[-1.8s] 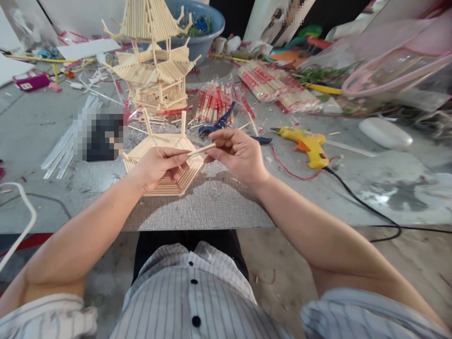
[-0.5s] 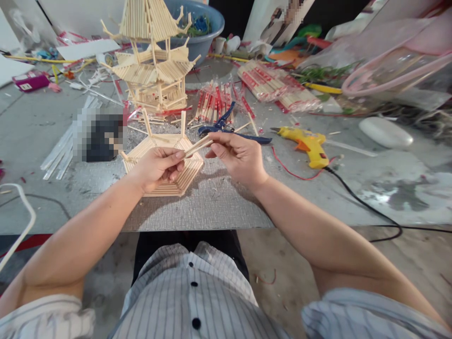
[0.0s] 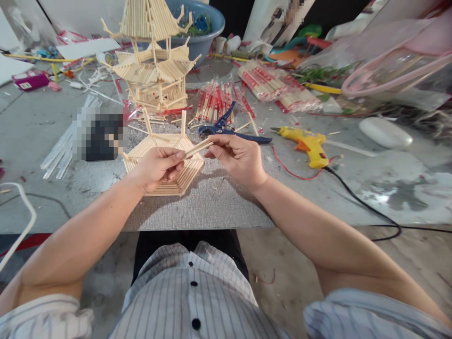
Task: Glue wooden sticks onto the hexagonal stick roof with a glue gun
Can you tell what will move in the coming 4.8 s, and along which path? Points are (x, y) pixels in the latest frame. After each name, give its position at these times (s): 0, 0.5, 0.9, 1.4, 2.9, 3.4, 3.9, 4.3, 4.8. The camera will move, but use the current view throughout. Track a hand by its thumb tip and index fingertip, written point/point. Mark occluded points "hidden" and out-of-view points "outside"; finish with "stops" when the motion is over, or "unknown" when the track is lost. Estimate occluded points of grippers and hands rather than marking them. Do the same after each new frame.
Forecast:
small bunch of wooden sticks: (196, 149) (196, 148) (198, 147) (200, 146) (186, 141) (183, 139) (182, 138) stops
yellow hot glue gun: (309, 144) (309, 144) (309, 144) (309, 144) (309, 144) (303, 142) (288, 75) (223, 119) (213, 148)
left hand: (185, 154)/(185, 161) (186, 155)/(184, 163) (191, 153)/(191, 165) (188, 153)/(188, 162) (177, 148)/(178, 155) (176, 147)/(178, 153) (175, 146)/(177, 153) (174, 146)/(175, 153) (171, 144)/(174, 152)
right hand: (209, 149)/(204, 143) (208, 147)/(206, 142) (205, 143)/(207, 143) (210, 137)/(210, 142) (292, 122)/(297, 121) (300, 153)/(315, 153) (283, 112)/(291, 105) (228, 138)/(230, 132) (209, 158)/(219, 159)

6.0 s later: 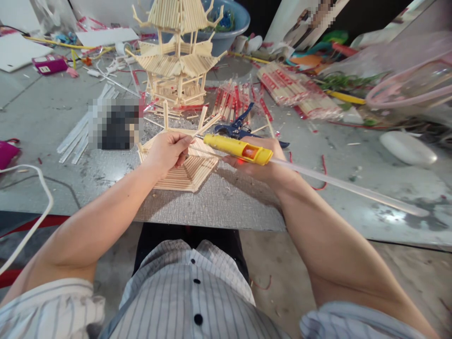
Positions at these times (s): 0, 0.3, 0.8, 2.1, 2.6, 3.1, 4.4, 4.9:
yellow hot glue gun: (242, 150) (242, 150) (246, 146) hidden (257, 138) hidden (345, 117) (341, 126)
right hand: (219, 162)/(239, 162) (219, 161)/(241, 161) (224, 154)/(243, 158) unknown

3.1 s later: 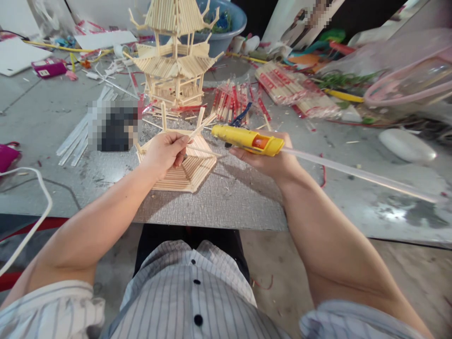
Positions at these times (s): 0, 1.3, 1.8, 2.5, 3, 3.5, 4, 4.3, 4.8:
small bunch of wooden sticks: (197, 131) (198, 131) (199, 131) (197, 131) (200, 135) (207, 144) (210, 150) (210, 150) (213, 142)
yellow hot glue gun: hidden (343, 115) (337, 127) (327, 143) stops
left hand: (187, 139)/(186, 148) (188, 138)/(191, 145) (188, 140)/(189, 147) (188, 140)/(191, 146) (190, 142)/(189, 150) (194, 151)/(195, 160) (197, 157)/(200, 164) (202, 158)/(204, 161) (200, 152)/(201, 156)

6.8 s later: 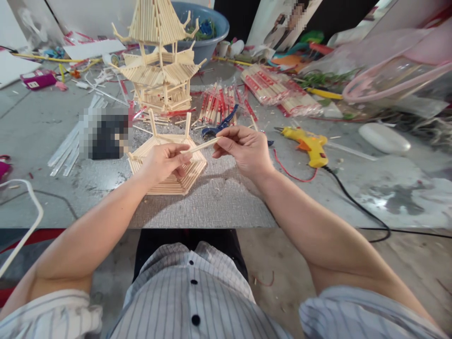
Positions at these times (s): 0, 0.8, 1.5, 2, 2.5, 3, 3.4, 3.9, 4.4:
small bunch of wooden sticks: (202, 146) outside outside (267, 44) outside (230, 109) (201, 122) (150, 114) (173, 144)
left hand: (193, 154)/(191, 150) (259, 172)/(280, 176) (243, 251)/(244, 221) (255, 255)/(267, 220) (326, 201)/(323, 193) (233, 186)/(218, 190) (200, 136)/(194, 138) (148, 101)/(154, 118) (191, 148)/(188, 151)
right hand: (215, 139)/(218, 137) outside outside (307, 31)/(294, 49) outside/(293, 8) (251, 101)/(250, 108) (221, 118)/(222, 123) (179, 155)/(178, 155) (175, 159)/(177, 162)

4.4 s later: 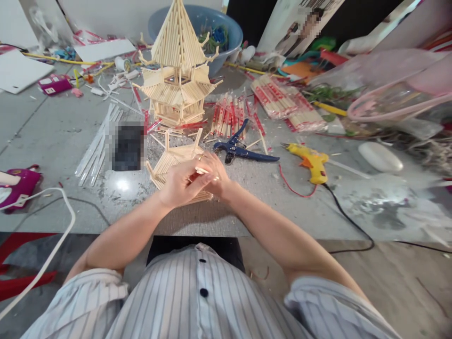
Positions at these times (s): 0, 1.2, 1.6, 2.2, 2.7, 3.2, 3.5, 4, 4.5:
small bunch of wooden sticks: (199, 170) (185, 158) (187, 148) (203, 165) (202, 165) (200, 179) (200, 182) (198, 187) (198, 188)
hexagonal stick roof: (182, 172) (182, 172) (187, 172) (190, 166) stops
left hand: (215, 175)/(212, 176) (193, 159)/(194, 163) (202, 154)/(195, 161) (211, 164)/(200, 172) (209, 167)/(204, 162) (205, 178)/(208, 171) (206, 184)/(207, 180) (203, 186)/(204, 186) (201, 189)/(205, 190)
right hand: (190, 171)/(191, 174) (231, 195)/(228, 201) (205, 200)/(196, 187) (210, 181)/(203, 172) (204, 181)/(199, 182) (206, 184)/(202, 184) (201, 190)/(199, 190) (199, 192)/(195, 192) (197, 195)/(196, 195)

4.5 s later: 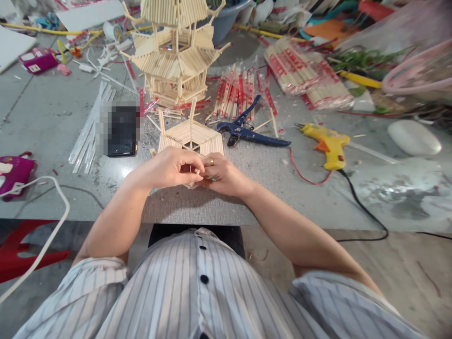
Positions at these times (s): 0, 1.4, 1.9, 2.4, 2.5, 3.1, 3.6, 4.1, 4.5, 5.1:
small bunch of wooden sticks: (195, 175) (194, 175) (194, 174) (194, 173) (194, 174) (194, 172) (202, 164) (210, 165) (201, 154) (200, 147)
yellow hot glue gun: (328, 140) (328, 140) (328, 140) (328, 140) (328, 140) (328, 140) (329, 138) (338, 120) (327, 90) (287, 146)
left hand: (198, 176)/(203, 177) (196, 175)/(199, 177) (195, 175)/(204, 175) (199, 172)/(202, 171) (198, 173)/(202, 173) (197, 173)/(198, 170) (204, 161)/(201, 157) (203, 155)/(201, 157) (188, 149)/(193, 151) (182, 147)/(193, 150)
right hand: (195, 182)/(194, 182) (196, 180)/(192, 182) (193, 181)/(193, 181) (194, 180)/(193, 179) (194, 179)/(193, 180) (234, 149)/(231, 146) (325, 150)/(335, 150) (325, 134)/(333, 135) (289, 116)/(290, 117) (256, 168)/(257, 157)

